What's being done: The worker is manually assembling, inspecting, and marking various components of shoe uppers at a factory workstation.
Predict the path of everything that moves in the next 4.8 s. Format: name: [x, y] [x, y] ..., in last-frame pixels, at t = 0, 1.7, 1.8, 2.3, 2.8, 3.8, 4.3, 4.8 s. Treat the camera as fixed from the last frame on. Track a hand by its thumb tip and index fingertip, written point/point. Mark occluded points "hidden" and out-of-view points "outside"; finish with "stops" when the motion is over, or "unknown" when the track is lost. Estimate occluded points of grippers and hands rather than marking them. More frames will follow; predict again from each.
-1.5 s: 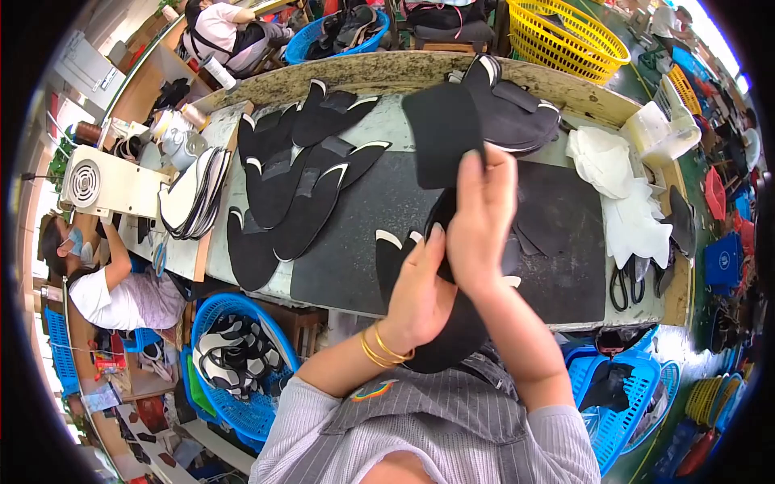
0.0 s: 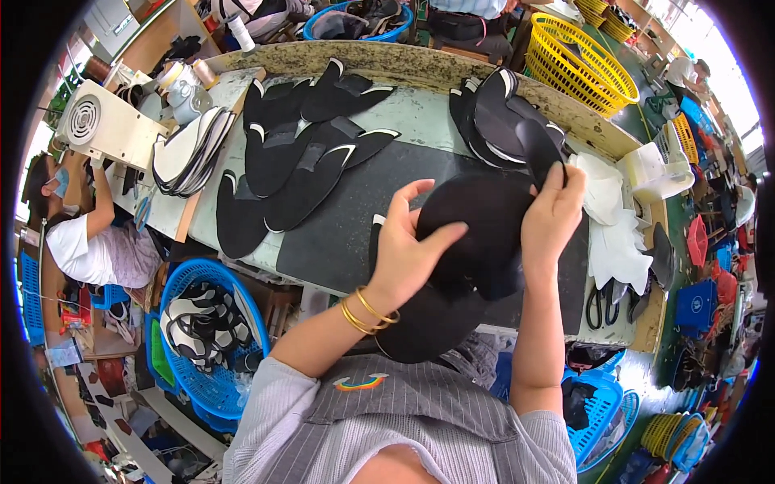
black shoe upper with white tips: [470, 236] [428, 323] [428, 323] [428, 323] [428, 323] [430, 299] [417, 219] [424, 180]
small black fabric tongue piece: [541, 154] [441, 269] [440, 269] [439, 275] [437, 274] [433, 254] hidden hidden
left hand: [467, 230]/[440, 187] [420, 268]/[411, 274] [419, 268]/[408, 275] [416, 273]/[406, 277] [430, 294]/[437, 265] [405, 360]/[429, 317] [359, 243]/[362, 237] [375, 192]/[414, 193]
right hand: [558, 163]/[556, 170] [458, 262]/[465, 270] [457, 265]/[466, 273] [454, 267]/[465, 275] [448, 275]/[460, 277] [468, 317]/[483, 301] [538, 269]/[531, 257] [365, 310]/[408, 218]

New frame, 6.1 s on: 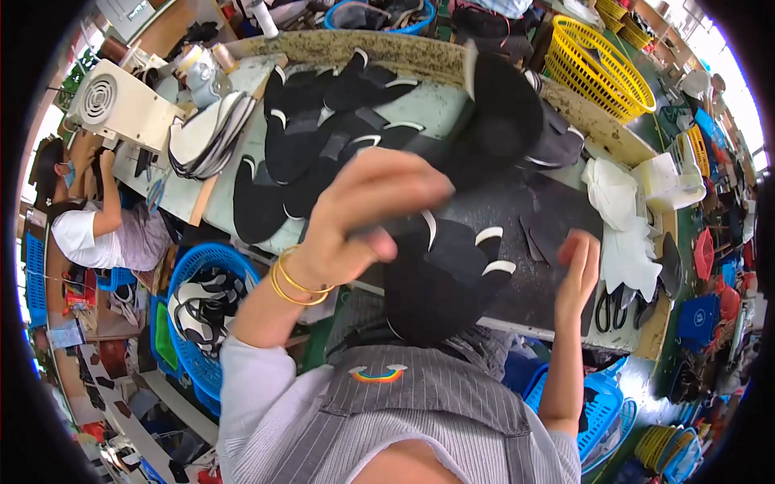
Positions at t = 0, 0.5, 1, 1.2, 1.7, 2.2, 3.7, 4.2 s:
black shoe upper with white tips: [484, 133] [446, 281] [549, 128] [542, 132] stops
stack of black shoe uppers: [438, 288] [450, 289] [538, 131] [531, 132] [531, 132] hidden hidden hidden
black shoe upper with white tips: [361, 90] [361, 90] [361, 90] [361, 90] [368, 85] [454, 90] [437, 272] [437, 272]
small black fabric tongue piece: hidden [451, 241] [575, 116] [559, 120] stops
small black fabric tongue piece: [547, 236] [547, 236] [547, 236] [547, 236] [551, 226] [563, 227] [442, 230] [441, 233]
left hand: [388, 248]/[434, 185] [406, 314]/[426, 310] [344, 135]/[343, 123] [329, 114]/[336, 101] [341, 115]/[345, 100] [424, 159]/[447, 135] [422, 238]/[409, 223] [428, 258]/[443, 235]
right hand: [583, 240]/[570, 237] [457, 307]/[454, 299] [570, 153]/[568, 151] [617, 181]/[593, 192] [560, 246]/[565, 236] [582, 241]/[586, 232] [467, 236]/[470, 239] [460, 237]/[467, 239]

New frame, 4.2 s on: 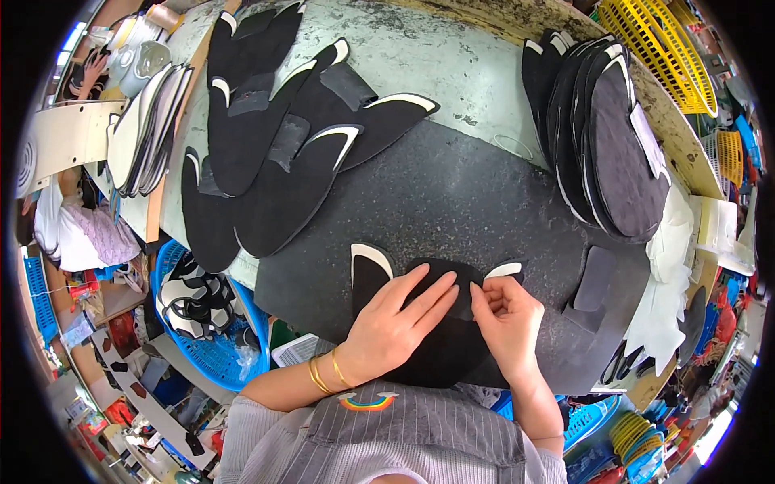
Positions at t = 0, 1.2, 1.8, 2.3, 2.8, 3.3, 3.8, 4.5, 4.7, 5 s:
black shoe upper with white tips: [240, 145] [165, 113] [394, 281] [502, 303] stops
black shoe upper with white tips: [282, 203] [282, 203] [282, 203] [282, 203] [282, 203] [282, 203] [281, 195] [410, 387] stops
small black fabric tongue piece: [448, 288] [446, 272] stops
small black fabric tongue piece: [596, 278] [597, 305] [595, 321] [452, 347] [439, 321] [442, 317] [436, 344] stops
small black fabric tongue piece: [582, 317] [582, 317] [582, 317] [582, 317] [582, 317] [582, 317] [585, 312] [521, 348] [451, 391] [442, 398]
left hand: [425, 318]/[450, 292] [111, 204]/[99, 185] [335, 384]/[340, 389] [419, 335]/[422, 332] [411, 319]/[396, 327] [405, 328]/[417, 310] [272, 244]/[255, 205] [452, 425]/[461, 377] [451, 388]/[448, 363] [437, 399]/[433, 378]
right hand: [473, 288]/[482, 290] [601, 309]/[617, 297] [605, 329]/[610, 319] [487, 335]/[485, 323] [469, 309]/[475, 310] [463, 314]/[473, 317] [585, 318]/[603, 300] [525, 351]/[526, 337] [442, 395]/[463, 371] [455, 385]/[468, 376]

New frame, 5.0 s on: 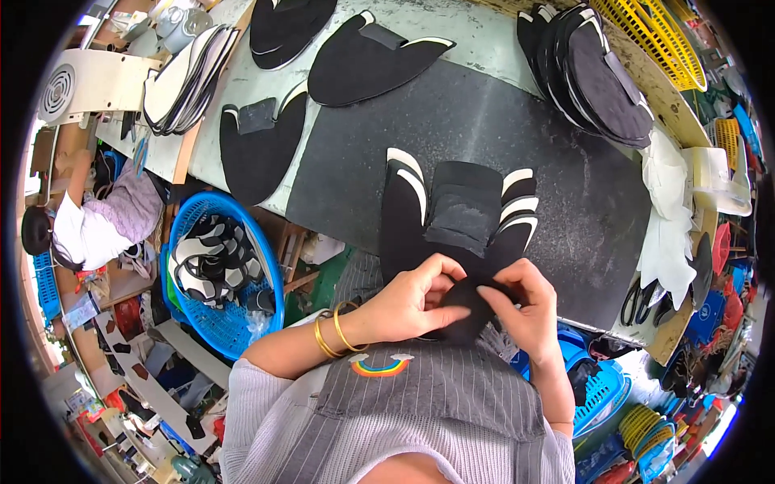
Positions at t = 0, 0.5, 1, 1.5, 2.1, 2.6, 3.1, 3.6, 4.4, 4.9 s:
black shoe upper with white tips: [361, 73] [361, 73] [361, 73] [361, 73] [361, 73] [320, 11] [466, 268] [410, 252] [480, 290] [465, 299]
small black fabric tongue piece: [472, 300] [465, 231] [467, 233] [465, 237] [463, 217] [463, 217] hidden hidden hidden hidden
small black fabric tongue piece: hidden hidden hidden hidden hidden hidden hidden [565, 367] [589, 376] [552, 256]
small black fabric tongue piece: hidden hidden hidden hidden hidden hidden hidden hidden [600, 377] [556, 257]
left hand: [466, 305]/[461, 285] [440, 227]/[430, 207] [439, 231]/[434, 214] [456, 270]/[462, 233] [376, 155]/[370, 117] [300, 36]/[291, 20] [418, 307]/[440, 270] [370, 262]/[374, 227] [437, 290]/[459, 270] [486, 270]/[487, 264]
right hand: [483, 292]/[495, 281] [486, 235]/[491, 233] [484, 233]/[488, 233] [478, 238]/[489, 234] [504, 240]/[518, 234] [527, 255]/[533, 254] [553, 337]/[555, 341] [554, 364]/[557, 376] [592, 386]/[606, 379] [576, 267]/[580, 243]

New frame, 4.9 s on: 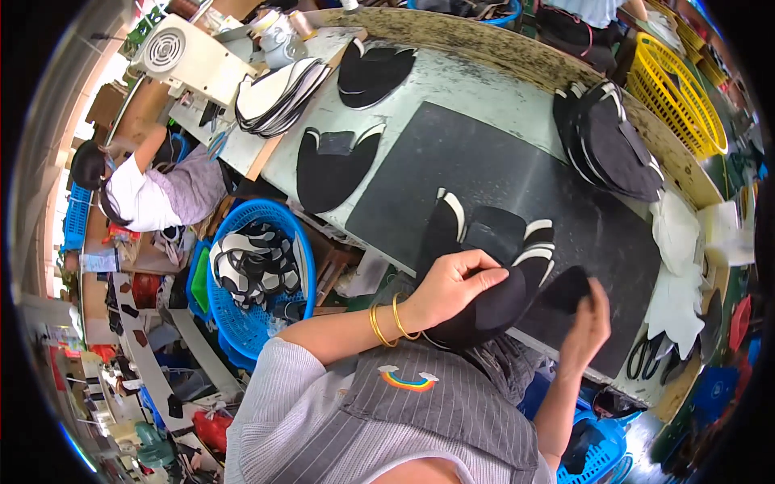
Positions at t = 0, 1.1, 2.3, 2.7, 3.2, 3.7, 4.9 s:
black shoe upper with white tips: [482, 302] [475, 299] [467, 295] [467, 295] [467, 295] [467, 295] hidden
small black fabric tongue piece: [564, 294] [570, 269] [483, 288] [480, 293] [478, 296] [475, 264] hidden
small black fabric tongue piece: [567, 290] [603, 254] [603, 254] [603, 254] [603, 254] [603, 254] [515, 278]
left hand: [503, 282]/[504, 280] [466, 320]/[481, 286] [462, 267]/[455, 265] [466, 323]/[475, 271] [469, 329]/[486, 276] [358, 204]/[350, 181] [484, 276]/[480, 255]
right hand: [583, 300]/[588, 278] [567, 271]/[569, 257] [494, 279]/[500, 280] [493, 283]/[501, 283] [498, 289]/[508, 291] [576, 281]/[590, 277] [534, 281]/[536, 269]

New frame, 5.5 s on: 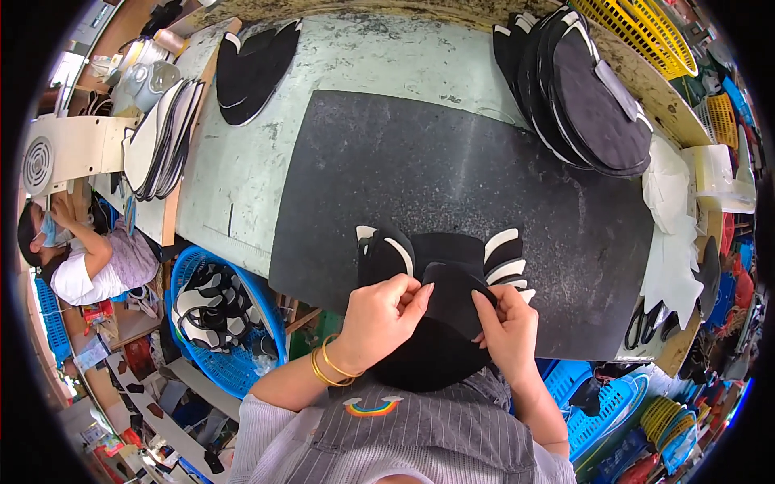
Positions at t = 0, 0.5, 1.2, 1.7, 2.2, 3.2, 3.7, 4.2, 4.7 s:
small black fabric tongue piece: [454, 298] [451, 305] [452, 308] [450, 308] [452, 293] [460, 273] [462, 268] [461, 270] [445, 273]
left hand: [430, 292]/[419, 294] [425, 293]/[417, 300] [445, 339]/[448, 289] [451, 366]/[450, 294] [437, 302]/[431, 246] [441, 294]/[443, 267] [446, 291]/[451, 263] [448, 293]/[454, 276] [433, 291]/[437, 266]
right hand: [476, 296]/[480, 300] [475, 301]/[481, 306] [471, 309]/[482, 308] [475, 309]/[487, 308] [481, 302]/[502, 293] [482, 302]/[491, 291] [464, 299]/[470, 295] [465, 280]/[480, 277] [461, 291]/[469, 288]

